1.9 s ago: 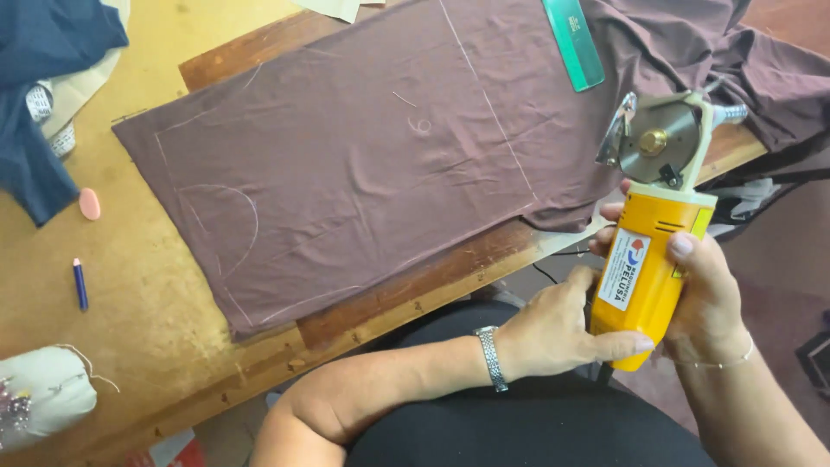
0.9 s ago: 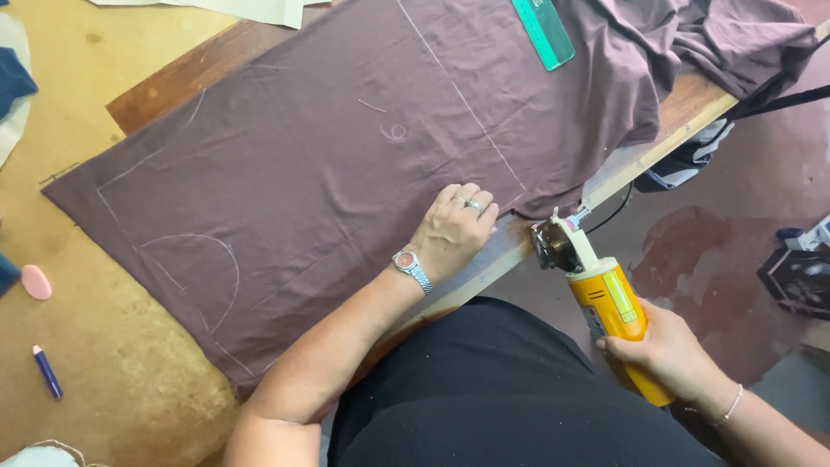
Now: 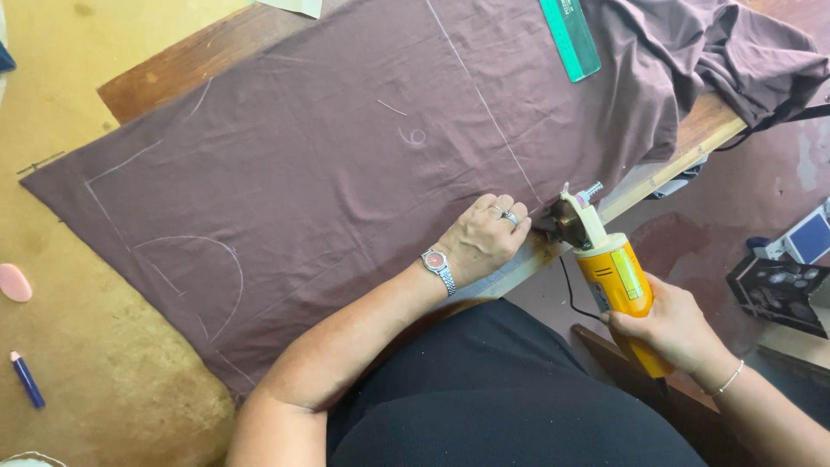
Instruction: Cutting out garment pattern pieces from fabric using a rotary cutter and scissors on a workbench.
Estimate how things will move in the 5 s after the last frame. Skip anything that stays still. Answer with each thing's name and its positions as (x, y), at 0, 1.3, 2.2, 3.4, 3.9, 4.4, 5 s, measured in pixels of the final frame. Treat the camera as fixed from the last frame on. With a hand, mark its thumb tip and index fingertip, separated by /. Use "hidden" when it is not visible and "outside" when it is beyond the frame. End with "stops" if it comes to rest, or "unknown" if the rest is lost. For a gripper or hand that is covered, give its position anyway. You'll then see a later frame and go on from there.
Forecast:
yellow electric rotary cutter: (613, 278) (575, 186) (510, 81) (657, 43) (611, 128) (625, 150) (662, 140)
left hand: (502, 212)/(511, 231) (512, 221)/(510, 237) (517, 235)/(509, 237) (487, 268)/(489, 260) (544, 288)/(551, 289) (583, 260)/(568, 259) (567, 247)/(566, 245)
right hand: (604, 316)/(617, 293) (571, 232)/(580, 211) (496, 131)/(513, 116) (661, 115)/(589, 101) (657, 148)/(609, 151) (674, 171)/(635, 169) (716, 150)/(679, 142)

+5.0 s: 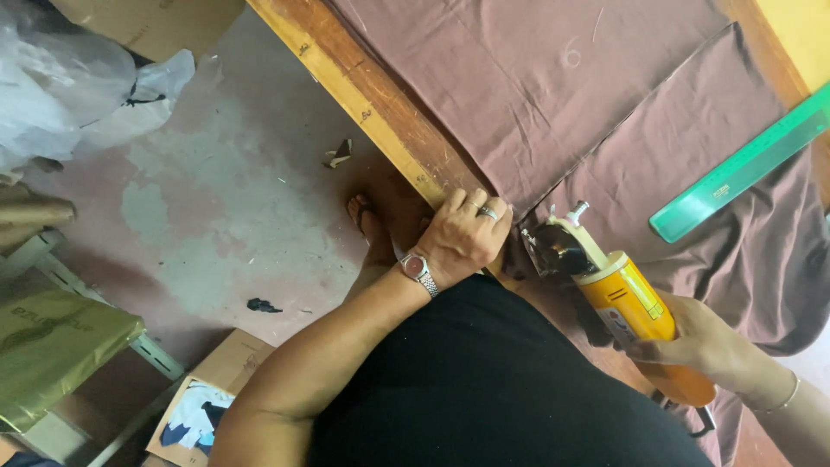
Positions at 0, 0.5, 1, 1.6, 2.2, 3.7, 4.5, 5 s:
yellow electric rotary cutter: (620, 301) (617, 289) (616, 282) (618, 278) (614, 281) (604, 262) (575, 231) (549, 201)
left hand: (504, 203)/(501, 210) (503, 201)/(500, 210) (488, 206)/(493, 213) (482, 187)/(489, 216) (497, 210)/(491, 225) (496, 222)/(495, 226) (492, 228)/(486, 231) (493, 236)/(484, 234)
right hand: (631, 348)/(619, 325) (628, 337)/(616, 314) (620, 327)/(616, 301) (626, 325)/(623, 305) (621, 328)/(619, 306) (602, 315)/(618, 295) (564, 278)/(581, 241) (554, 247)/(568, 223)

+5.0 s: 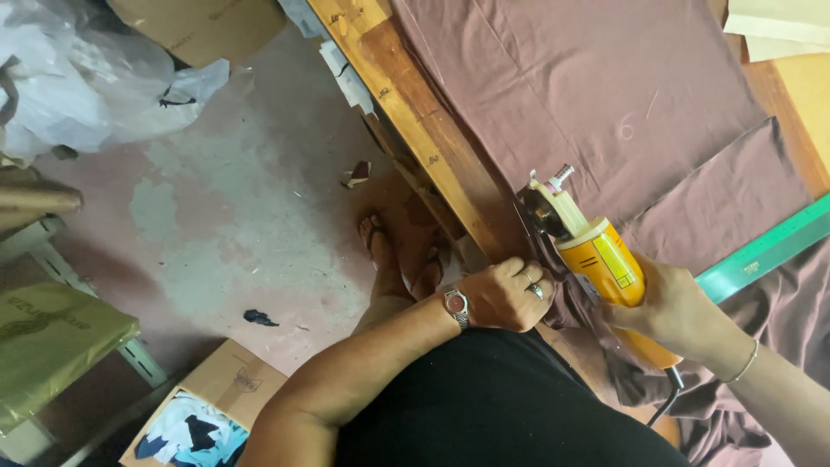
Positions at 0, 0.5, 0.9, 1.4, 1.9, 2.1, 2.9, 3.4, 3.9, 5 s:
yellow electric rotary cutter: (600, 263) (578, 233) (566, 210) (550, 187) (535, 167) (527, 156) (450, 79) (533, 216) (468, 205) (450, 191)
long mauve fabric strip: hidden hidden hidden hidden hidden hidden (491, 191) (300, 67) outside outside
left hand: (551, 293)/(539, 289) (552, 294)/(553, 278) (556, 296)/(552, 279) (553, 287)/(546, 275) (550, 291)/(544, 277) (550, 288)/(543, 278) (544, 296)/(532, 288) outside (395, 15)/(411, 7) (399, 12)/(397, 30)
right hand: (605, 310)/(616, 286) (579, 283)/(593, 261) (557, 258)/(575, 238) (548, 234)/(563, 217) (535, 215)/(554, 200) (524, 202)/(537, 184) (452, 135)/(477, 118) (530, 261)/(549, 249) (439, 235)/(464, 228) (412, 209)/(438, 212)

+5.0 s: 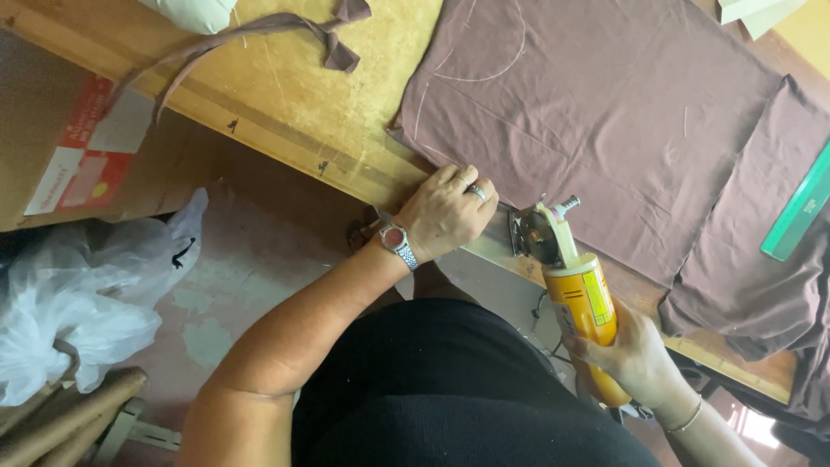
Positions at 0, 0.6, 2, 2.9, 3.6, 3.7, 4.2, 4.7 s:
yellow electric rotary cutter: (580, 298) (577, 290) (560, 227) (515, 180) (501, 170) (487, 165) (463, 160) (645, 209)
short mauve fabric strip: hidden hidden hidden (340, 219) (340, 219) (340, 219) (340, 219) (342, 174)
left hand: (476, 183)/(480, 198) (473, 188)/(478, 200) (457, 205)/(456, 213) (407, 254)/(407, 245) (418, 248)/(420, 241) (413, 255)/(413, 249) (383, 267)/(388, 263) (377, 177)/(374, 172)
right hand: (566, 337)/(572, 315) (565, 326)/(574, 305) (557, 266)/(565, 235) (518, 227)/(534, 199) (492, 229)/(519, 198) (475, 228)/(500, 197) (472, 222)/(460, 171) (637, 261)/(606, 230)

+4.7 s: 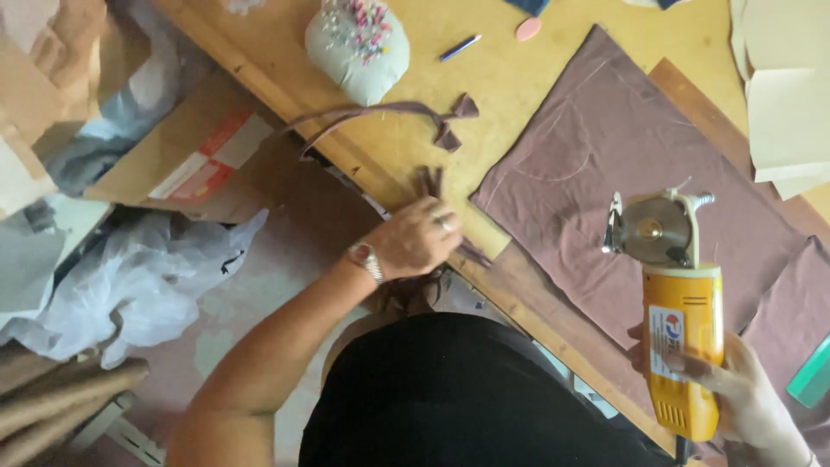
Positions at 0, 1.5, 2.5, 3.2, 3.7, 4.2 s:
yellow electric rotary cutter: (680, 314) (525, 329) (469, 289) (454, 296) (455, 280) (471, 258)
short mauve fabric strip: (447, 227) (434, 175) stops
left hand: (460, 236)/(457, 232) (510, 171)/(505, 172) (494, 167)/(493, 165) (492, 133)/(493, 149) (488, 124)/(484, 141) (483, 131)/(473, 150)
right hand: (670, 356)/(643, 325) (497, 349)/(501, 336) (437, 298)/(452, 301) (419, 301)/(437, 307) (423, 278)/(447, 291) (438, 256)/(459, 271)

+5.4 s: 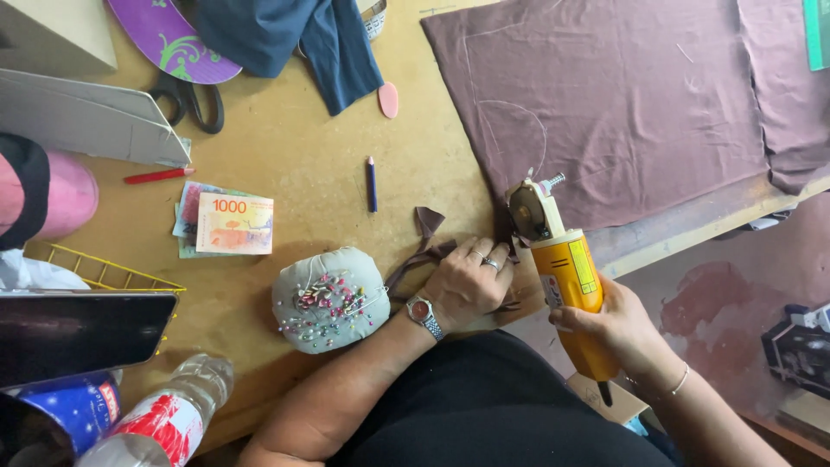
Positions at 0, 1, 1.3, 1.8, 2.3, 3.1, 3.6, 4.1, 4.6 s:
yellow electric rotary cutter: (564, 272) (553, 229) (549, 214) (542, 185) (540, 164) (526, 160) (517, 136) (504, 73) (636, 84)
left hand: (505, 260)/(504, 262) (502, 256)/(500, 264) (500, 261)/(498, 267) (501, 266)/(503, 265) (494, 261)/(500, 262) (496, 257)/(499, 257) (496, 257)/(495, 262) (483, 252)/(488, 265) (499, 266)/(499, 271)
right hand: (543, 321)/(557, 299) (533, 270)/(546, 248) (530, 256)/(544, 234) (523, 227)/(536, 207) (524, 210)/(539, 190) (500, 205)/(517, 190) (497, 174)/(512, 163) (492, 112)/(495, 105) (658, 115)/(591, 102)

